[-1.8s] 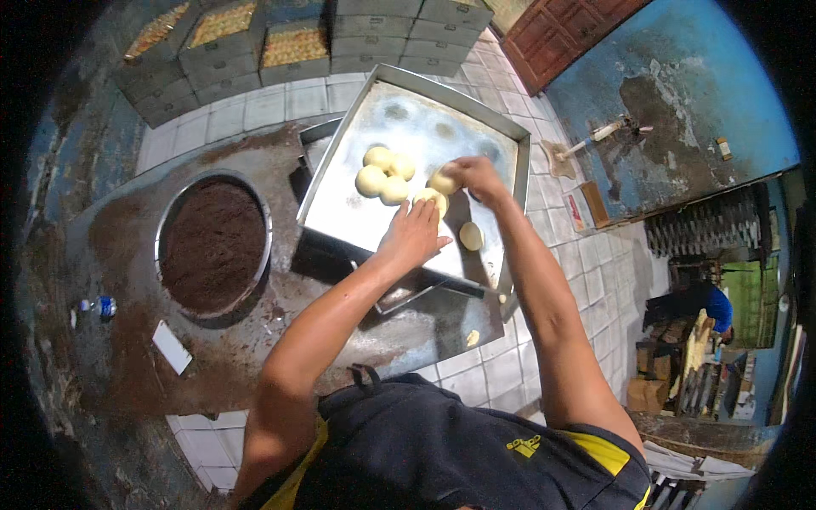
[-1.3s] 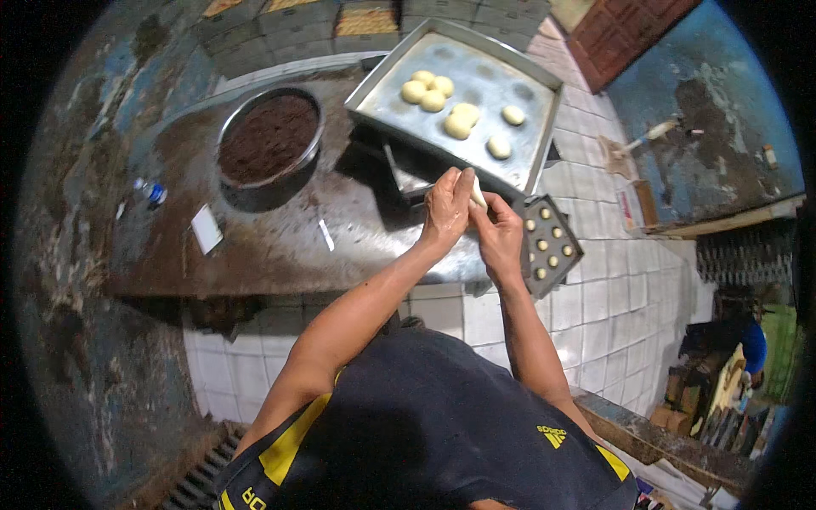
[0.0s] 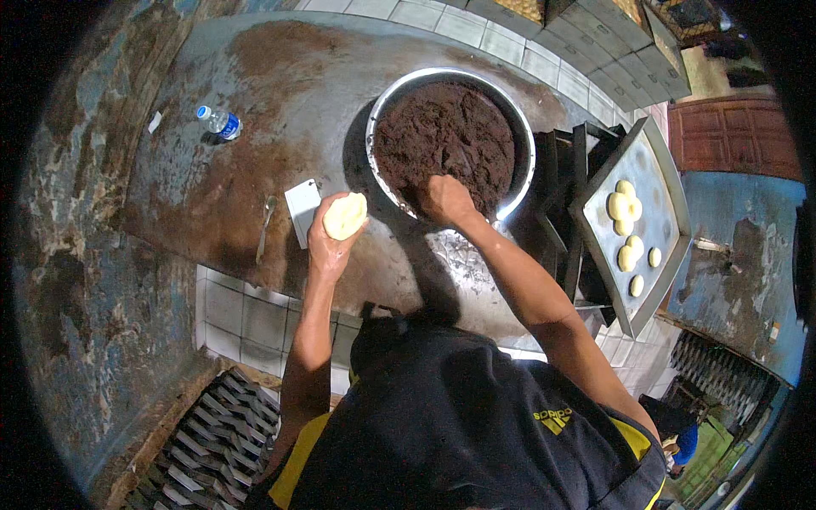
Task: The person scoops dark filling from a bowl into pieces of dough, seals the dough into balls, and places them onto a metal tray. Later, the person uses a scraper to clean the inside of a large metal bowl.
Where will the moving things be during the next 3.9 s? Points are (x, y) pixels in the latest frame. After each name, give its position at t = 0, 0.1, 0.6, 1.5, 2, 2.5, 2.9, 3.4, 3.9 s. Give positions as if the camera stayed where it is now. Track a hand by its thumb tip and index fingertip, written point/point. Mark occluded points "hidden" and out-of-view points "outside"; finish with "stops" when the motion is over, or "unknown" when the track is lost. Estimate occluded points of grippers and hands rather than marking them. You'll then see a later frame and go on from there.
metal spoon: (443, 216) (439, 210) (413, 178) (477, 257) stops
pale dough ball: (344, 215) (341, 214) (347, 207) (515, 306) (574, 368) (627, 334) (677, 230) (672, 227) (668, 223)
pale dough ball: (626, 259) (626, 259) (626, 259) (626, 259) (626, 259) (626, 259) (626, 259) (625, 252) (644, 300)
left hand: (366, 222)/(349, 197) (363, 216)/(345, 194) (367, 209)/(345, 188) (521, 311)/(523, 283) (575, 371)/(586, 353) (636, 319)/(634, 300) (626, 267)/(634, 243) (622, 293)/(636, 270) (651, 302)/(650, 294)
right hand: (427, 192)/(429, 193) (424, 189)/(422, 193) (420, 183)/(417, 185) (531, 319)/(550, 291) (575, 364)/(577, 351) (627, 329)/(616, 317) (665, 224)/(675, 221) (660, 214)/(652, 208) (659, 317)/(667, 311)

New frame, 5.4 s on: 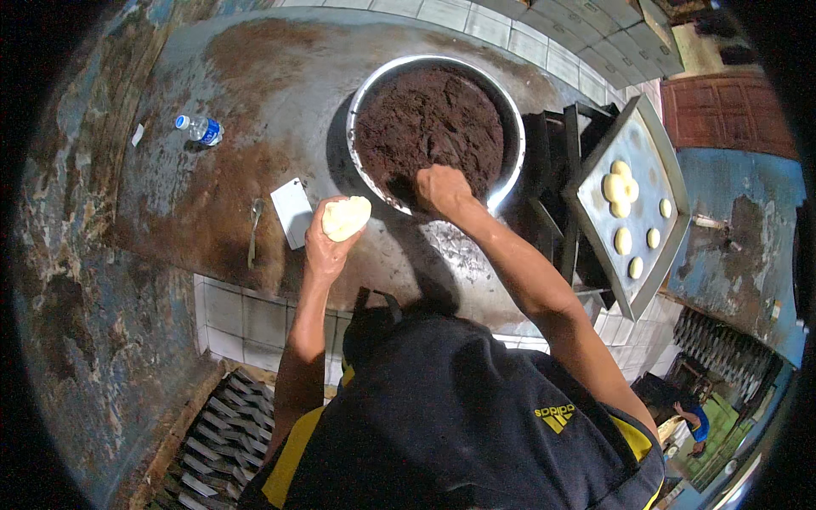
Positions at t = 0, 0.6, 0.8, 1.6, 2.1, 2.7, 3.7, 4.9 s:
metal spoon: hidden (435, 218) (452, 224) (456, 271) (456, 271) (456, 271) (456, 271) (418, 232)
pale dough ball: (344, 218) (415, 180) (409, 199) (523, 310) (585, 280) (640, 250) (640, 200) (640, 200)
pale dough ball: (622, 241) (622, 241) (622, 241) (622, 241) (622, 241) (622, 241) (610, 285) (366, 252)
left hand: (360, 226)/(345, 203) (407, 187)/(403, 167) (414, 217)/(411, 191) (539, 328)/(537, 308) (560, 373)/(574, 346) (642, 274)/(639, 242) (616, 289)/(616, 278) (385, 267)/(368, 236)
right hand: (422, 186)/(425, 189) (451, 252)/(445, 232) (470, 250)/(464, 253) (543, 335)/(566, 319) (564, 383)/(571, 373) (644, 249)/(632, 243) (619, 301)/(627, 285) (439, 255)/(437, 245)

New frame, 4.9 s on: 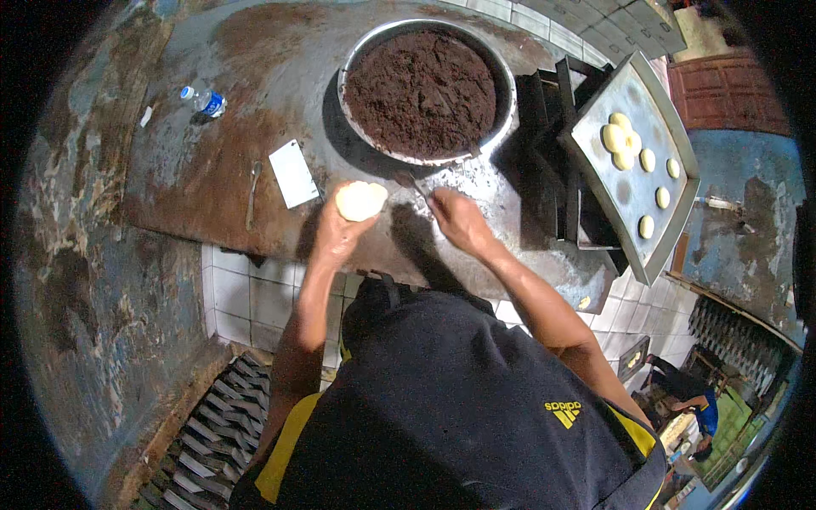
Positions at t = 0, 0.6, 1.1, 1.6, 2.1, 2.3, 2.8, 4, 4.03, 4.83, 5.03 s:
metal spoon: (418, 189) (408, 134) (477, 194) (489, 220) stops
pale dough ball: (361, 200) (356, 135) (451, 175) (566, 322) (601, 354) (606, 357) (572, 348) (616, 324) (618, 325) (666, 145) (665, 143)
left hand: (379, 215)/(363, 183) (384, 145)/(355, 117) (456, 198)/(453, 154) (572, 329)/(572, 305) (613, 345)/(613, 329) (602, 356)/(610, 334) (572, 343)/(578, 315) (618, 312)/(615, 310) (625, 307)/(618, 308) (607, 167)/(601, 145) (556, 157)/(554, 139)
right hand: (438, 209)/(436, 198) (421, 138)/(415, 138) (488, 207)/(502, 186) (563, 327)/(584, 310) (608, 349)/(619, 337) (608, 350)/(628, 337) (575, 344)/(591, 323) (617, 340)/(634, 334) (621, 340)/(638, 336) (658, 144)/(666, 137) (648, 132)/(652, 122)

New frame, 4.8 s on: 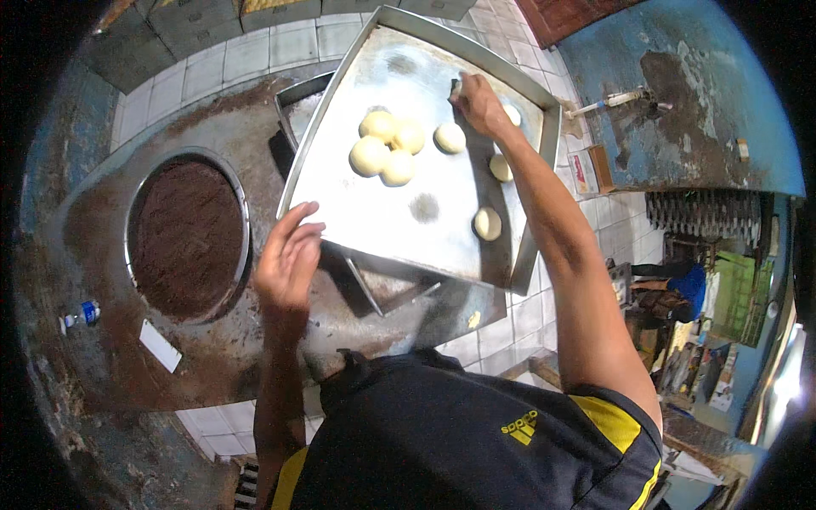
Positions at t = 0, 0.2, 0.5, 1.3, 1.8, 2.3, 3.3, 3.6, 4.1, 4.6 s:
metal spoon: (296, 320) (296, 320) (296, 320) (296, 320) (296, 320) (280, 271) (224, 303) (286, 296) (326, 282) (326, 282)
pale dough ball: (407, 138) (407, 138) (407, 138) (472, 308) (386, 382) (248, 377) (182, 309) (226, 326) (373, 390) (409, 397)
left hand: (311, 241)/(303, 207) (268, 263)/(264, 237) (280, 245)/(282, 220) (438, 291)/(448, 266) (344, 369)/(343, 332) (274, 378)/(230, 354) (198, 305)/(167, 294) (250, 331)/(224, 305) (388, 372)/(383, 346) (416, 383)/(416, 347)
right hand: (453, 93)/(462, 75) (434, 87)/(439, 69) (440, 69)/(444, 54) (459, 316)/(470, 301) (392, 368)/(381, 347) (294, 288)/(296, 281) (230, 335)/(209, 320) (273, 328)/(269, 307) (394, 385)/(397, 368) (452, 392)/(459, 377)

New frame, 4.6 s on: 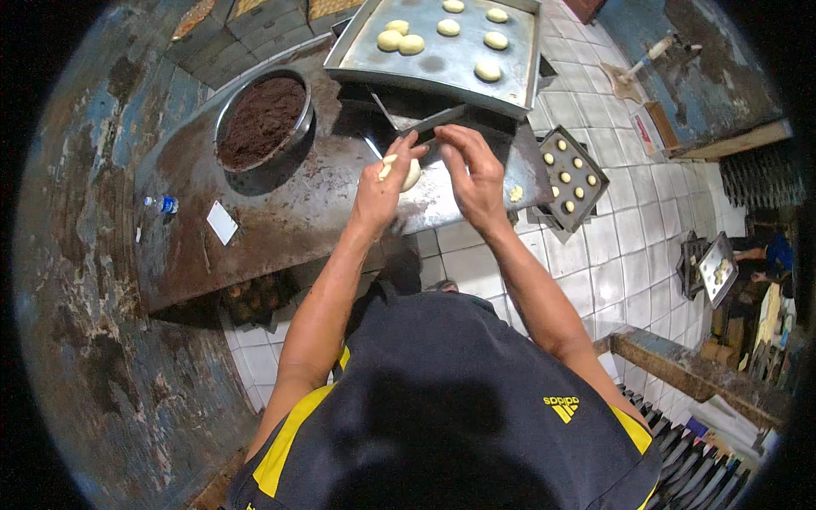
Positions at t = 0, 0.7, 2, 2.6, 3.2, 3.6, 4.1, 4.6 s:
metal spoon: (372, 148) (372, 148) (372, 148) (325, 151) (283, 156) (271, 169) (311, 168) (334, 169)
pale dough ball: (402, 172) outside (405, 3) stops
pale dough ball: (398, 28) (398, 28) (427, 135) (347, 214) (197, 201) (223, 205) (264, 162) (358, 178)
left hand: (408, 154)/(418, 140) (348, 58)/(344, 45) (403, 116)/(419, 136) (352, 228)/(349, 210) (210, 194)/(195, 185) (229, 199)/(217, 191) (266, 165)/(254, 153) (374, 185)/(368, 173)
right hand: (439, 153)/(442, 132) outside (425, 144)/(424, 135) (339, 188)/(340, 191) (281, 149)/(283, 149) (262, 157)/(266, 164) (308, 175)/(304, 166) (385, 174)/(384, 137)

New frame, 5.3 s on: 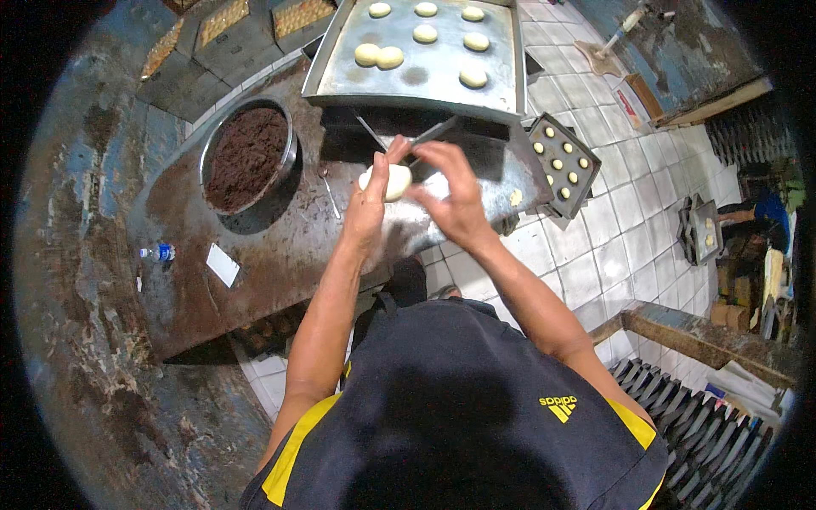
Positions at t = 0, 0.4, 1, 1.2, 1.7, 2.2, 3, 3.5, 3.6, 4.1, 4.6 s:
pale dough ball: (388, 181) (368, 108) (364, 52) (362, 38) stops
pale dough ball: (389, 57) (389, 57) (389, 57) (389, 57) (421, 139) (401, 229) (499, 188) (520, 185) (496, 179) (345, 260) (261, 255)
left hand: (391, 160)/(401, 143) (335, 77)/(353, 78) (291, 113)/(284, 98) (293, 109)/(287, 95) (392, 126)/(414, 133) (373, 223)/(381, 217) (513, 193)/(512, 187) (510, 173)/(498, 163) (484, 162)/(491, 169) (363, 262)/(360, 253) (271, 253)/(254, 238)
right hand: (410, 187)/(418, 150) (348, 77)/(349, 97) (349, 48)/(348, 35) (371, 8)/(376, 19) (411, 145)/(417, 120) (410, 218)/(409, 207) (515, 235)/(525, 220) (529, 193)/(549, 168) (499, 189)/(511, 168) (348, 258)/(343, 249) (345, 198)/(350, 197)

